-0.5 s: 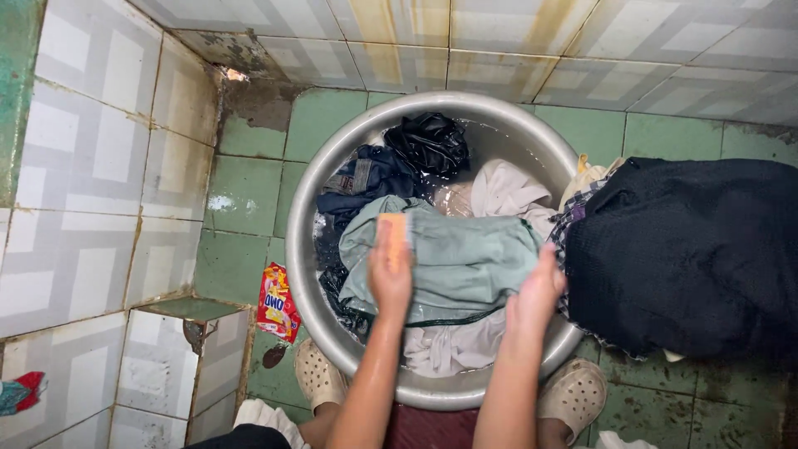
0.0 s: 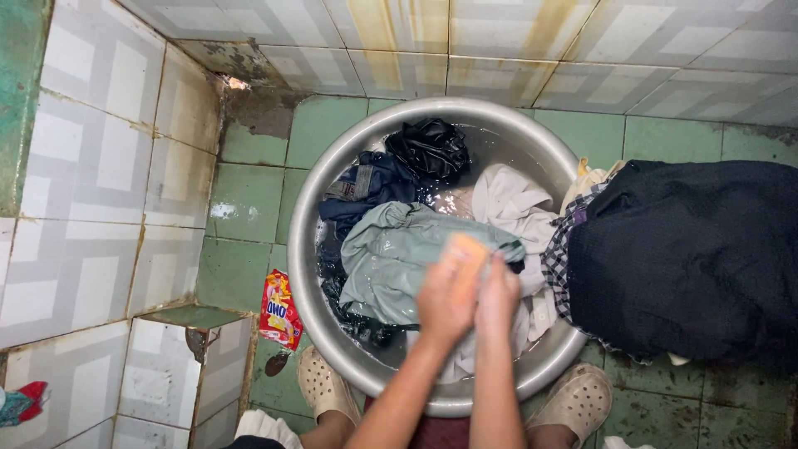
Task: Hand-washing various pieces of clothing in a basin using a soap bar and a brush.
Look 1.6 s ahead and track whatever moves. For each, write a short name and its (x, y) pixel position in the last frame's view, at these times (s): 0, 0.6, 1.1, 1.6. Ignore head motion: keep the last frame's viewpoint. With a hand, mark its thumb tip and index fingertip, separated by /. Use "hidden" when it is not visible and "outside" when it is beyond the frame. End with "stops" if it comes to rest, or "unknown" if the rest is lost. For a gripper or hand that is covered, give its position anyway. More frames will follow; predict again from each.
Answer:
orange scrub brush: (465, 264) (390, 249) (384, 248) (460, 272)
pale green garment: (405, 259) (464, 259) (461, 255) (422, 248)
left hand: (444, 265)/(421, 243) (401, 258)/(400, 236) (387, 255)/(376, 233) (467, 274)/(460, 259)
right hand: (501, 255)/(486, 258) (591, 264)/(562, 252) (565, 260)/(546, 254) (502, 257)/(494, 288)

